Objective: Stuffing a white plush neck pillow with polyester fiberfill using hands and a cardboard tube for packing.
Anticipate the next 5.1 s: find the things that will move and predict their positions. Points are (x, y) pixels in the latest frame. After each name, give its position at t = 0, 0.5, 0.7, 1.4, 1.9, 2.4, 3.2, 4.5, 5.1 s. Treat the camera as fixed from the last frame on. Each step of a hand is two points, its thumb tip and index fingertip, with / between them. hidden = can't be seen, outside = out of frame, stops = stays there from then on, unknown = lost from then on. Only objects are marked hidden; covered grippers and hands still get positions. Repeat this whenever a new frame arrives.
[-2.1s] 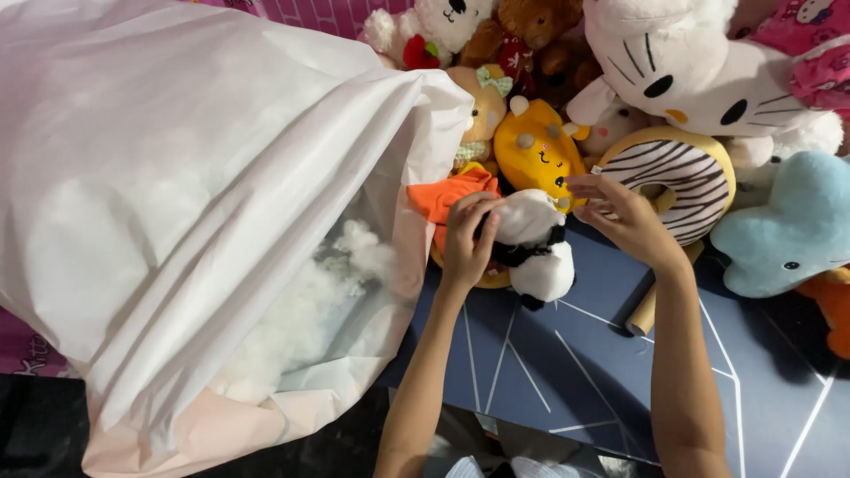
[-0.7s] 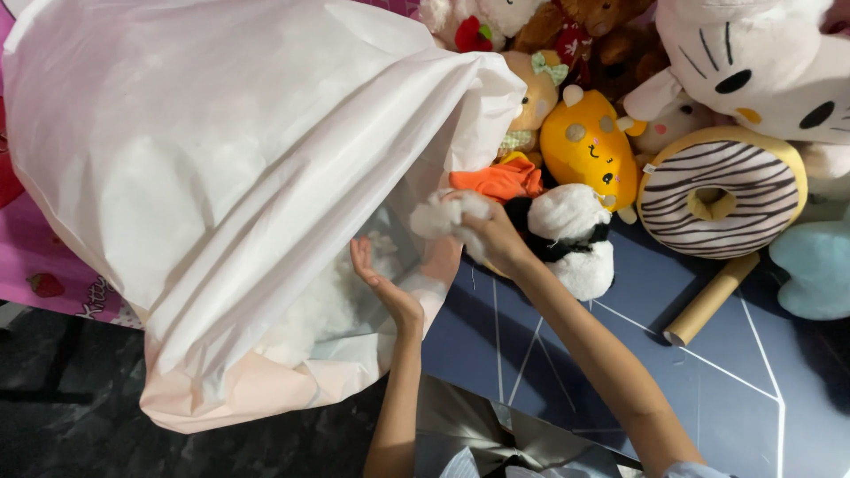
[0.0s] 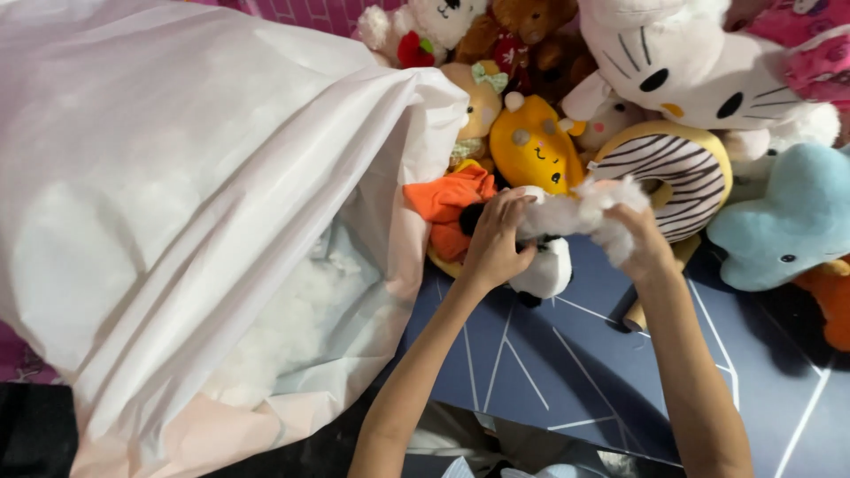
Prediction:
white and black panda plush shell: (534, 252) (550, 243) (543, 241) (545, 241) stops
clump of white fiberfill: (591, 215) (559, 223) (548, 227) (556, 224) (553, 228) (548, 223) (556, 221) hidden hidden
left hand: (534, 240)/(539, 196) (542, 204)/(545, 198) (548, 198)/(549, 200) (535, 233)/(556, 190) (538, 226)/(552, 209) (557, 232)/(560, 211) (562, 234)/(562, 193) (529, 222)/(558, 199) (539, 222)/(556, 195)
right hand: (598, 200)/(596, 179) (564, 242)/(562, 215) (565, 248)/(547, 233) (559, 254)/(568, 206) (556, 244)/(560, 232) (571, 223)/(569, 202) (574, 214)/(571, 202) (575, 217)/(568, 205) (560, 237)/(566, 208)

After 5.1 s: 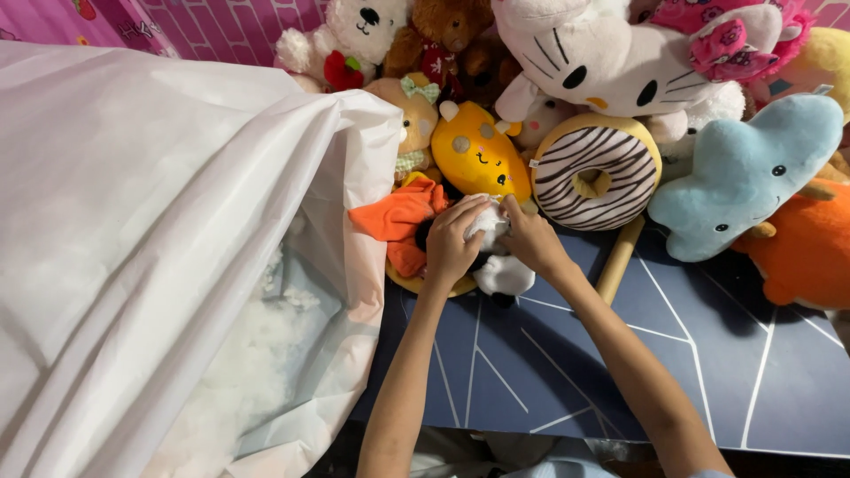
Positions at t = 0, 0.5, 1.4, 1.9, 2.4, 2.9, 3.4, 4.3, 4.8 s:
white and black panda plush shell: (495, 247) (498, 247) (496, 247) (497, 247) (494, 247) (488, 249) (488, 245) (514, 266) (517, 252)
left hand: (480, 230)/(490, 201) (481, 233)/(490, 201) (479, 232)/(489, 202) (477, 234)/(490, 204) (477, 235)/(490, 205) (466, 236)/(487, 199) (473, 238)/(485, 198) (483, 248)/(523, 216) (508, 242)/(518, 192)
right hand: (505, 239)/(505, 211) (522, 242)/(512, 209) (511, 231)/(509, 212) (508, 242)/(510, 215) (502, 240)/(507, 217) (492, 246)/(509, 231) (500, 244)/(497, 199) (586, 254)/(569, 231) (615, 299)/(573, 291)

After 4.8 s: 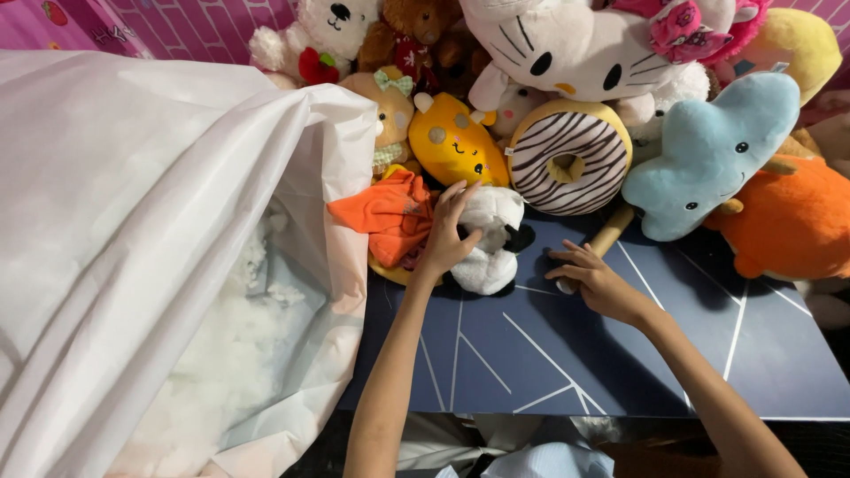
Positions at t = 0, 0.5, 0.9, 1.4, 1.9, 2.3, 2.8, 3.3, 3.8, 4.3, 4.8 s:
white and black panda plush shell: (489, 239) (485, 240) (478, 238) (477, 238) (471, 236) (463, 236) (466, 236) (483, 236) (491, 231) stops
brown cardboard tube: (595, 247) (594, 255) (562, 224) (502, 254) (506, 247) (480, 252) (487, 247) (528, 271) (539, 268) (525, 248) (531, 241)
left hand: (480, 230)/(485, 180) (478, 215)/(479, 210) (451, 213)/(457, 214) (461, 217)/(464, 211) (444, 222)/(443, 211) (433, 222)/(436, 212) (435, 226)/(436, 216) (478, 209)/(499, 188) (490, 208)/(509, 178) (488, 208)/(502, 187) (498, 211)/(500, 195)
right hand: (587, 281)/(546, 275) (559, 268)/(572, 260) (580, 205)/(589, 229) (494, 251)/(492, 244) (508, 243)/(502, 241) (472, 250)/(472, 250) (479, 242)/(478, 244) (525, 272)/(523, 272) (534, 280)/(533, 268) (514, 244)/(515, 241) (517, 230)/(516, 228)

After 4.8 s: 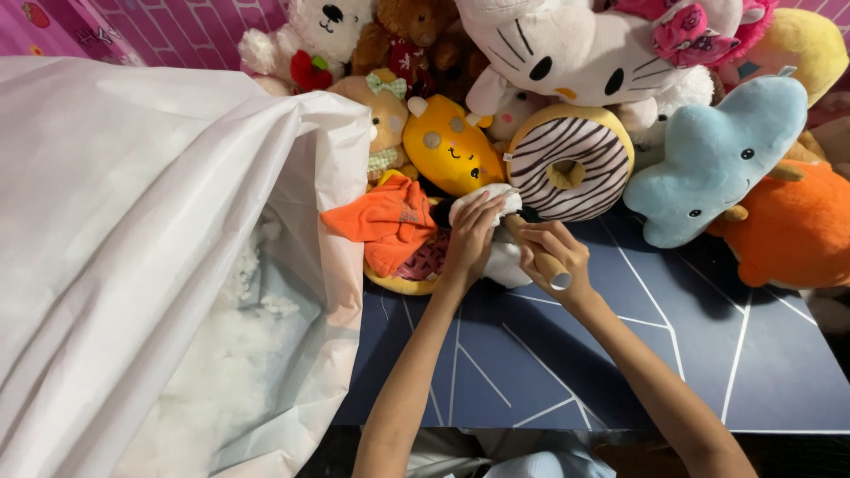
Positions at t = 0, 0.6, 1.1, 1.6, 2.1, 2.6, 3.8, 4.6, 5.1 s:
brown cardboard tube: (537, 251) (570, 270) (535, 263) (557, 270) (540, 267) (554, 241) (536, 249) (536, 219) (530, 232)
left hand: (501, 218)/(503, 201) (500, 222)/(524, 208) (501, 224)/(511, 219) (494, 236)/(503, 217) (473, 236)/(493, 224) (480, 243)/(485, 233) (499, 256)/(488, 245) stops
right hand: (522, 240)/(521, 237) (572, 267)/(565, 262) (521, 249)/(524, 249) (555, 265)/(550, 259) (522, 253)/(527, 254) (547, 231)/(541, 229) (524, 236)/(528, 238) (528, 198)/(527, 209) (521, 214)/(524, 222)

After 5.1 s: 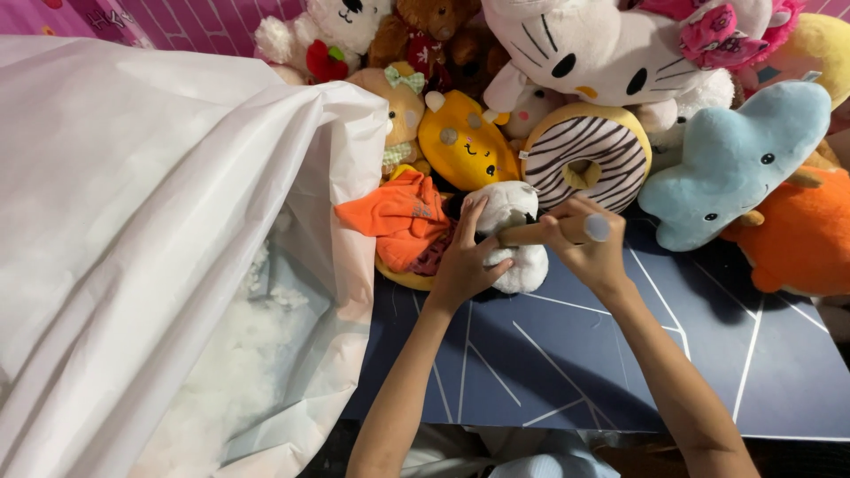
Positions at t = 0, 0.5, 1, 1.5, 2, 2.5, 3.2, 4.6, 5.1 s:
brown cardboard tube: (552, 232) (631, 212) (569, 278) (558, 280) stops
left hand: (513, 258)/(498, 245) (499, 245)/(487, 249) (489, 239)/(482, 238) (465, 254)/(465, 229) (469, 250)/(471, 227) (464, 254)/(469, 221) (510, 269)/(498, 254) (510, 245)/(511, 229) (503, 245)/(507, 225)
right hand: (542, 213)/(545, 222) (649, 190)/(638, 192) (567, 295)/(557, 281) (556, 253)/(545, 238) (553, 252)/(541, 223) (541, 249)/(534, 228) (526, 245)/(541, 246) (536, 243)/(529, 223) (530, 242)/(522, 223)

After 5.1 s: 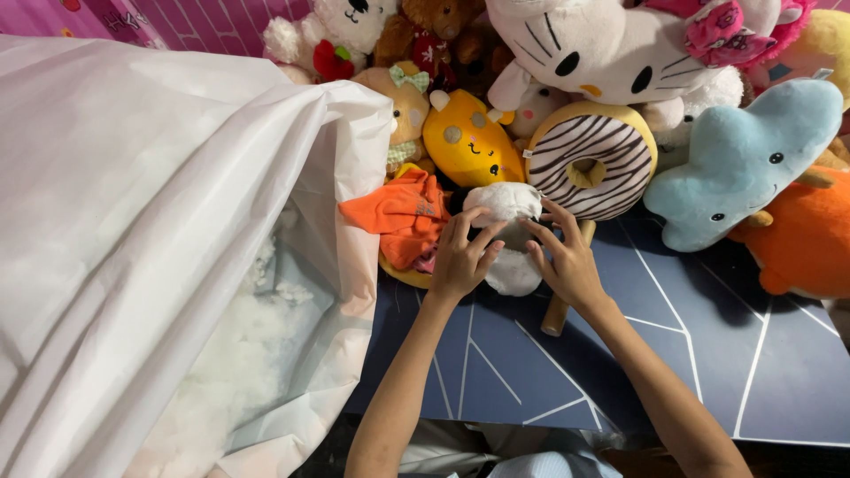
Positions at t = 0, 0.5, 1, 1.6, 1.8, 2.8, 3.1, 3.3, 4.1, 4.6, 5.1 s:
white and black panda plush shell: (510, 238) (500, 241) (475, 242) (475, 242) (475, 242) (475, 242) (475, 242) (475, 242) (501, 245) (494, 246) (491, 242)
clump of white fiberfill: hidden hidden hidden (228, 352) (233, 342) (299, 275) (365, 260) (453, 226) (497, 250) (483, 234) (484, 239)
left hand: (503, 241)/(508, 222) (430, 224)/(430, 193) (248, 395)/(209, 361) (220, 411)/(187, 391) (219, 409)/(187, 388) (275, 364)/(239, 345) (319, 340)/(287, 321) (394, 293)/(380, 270) (483, 271)/(481, 258) (468, 255)/(472, 250) (459, 265)/(460, 263)
right hand: (530, 239)/(523, 220) (530, 241)/(522, 231) (363, 306)/(338, 278) (231, 366)/(224, 338) (235, 347)/(235, 324) (314, 282)/(302, 248) (396, 273)/(383, 227) (473, 241)/(469, 207) (513, 276)/(505, 252) (508, 253)/(491, 213) (500, 249)/(493, 224)

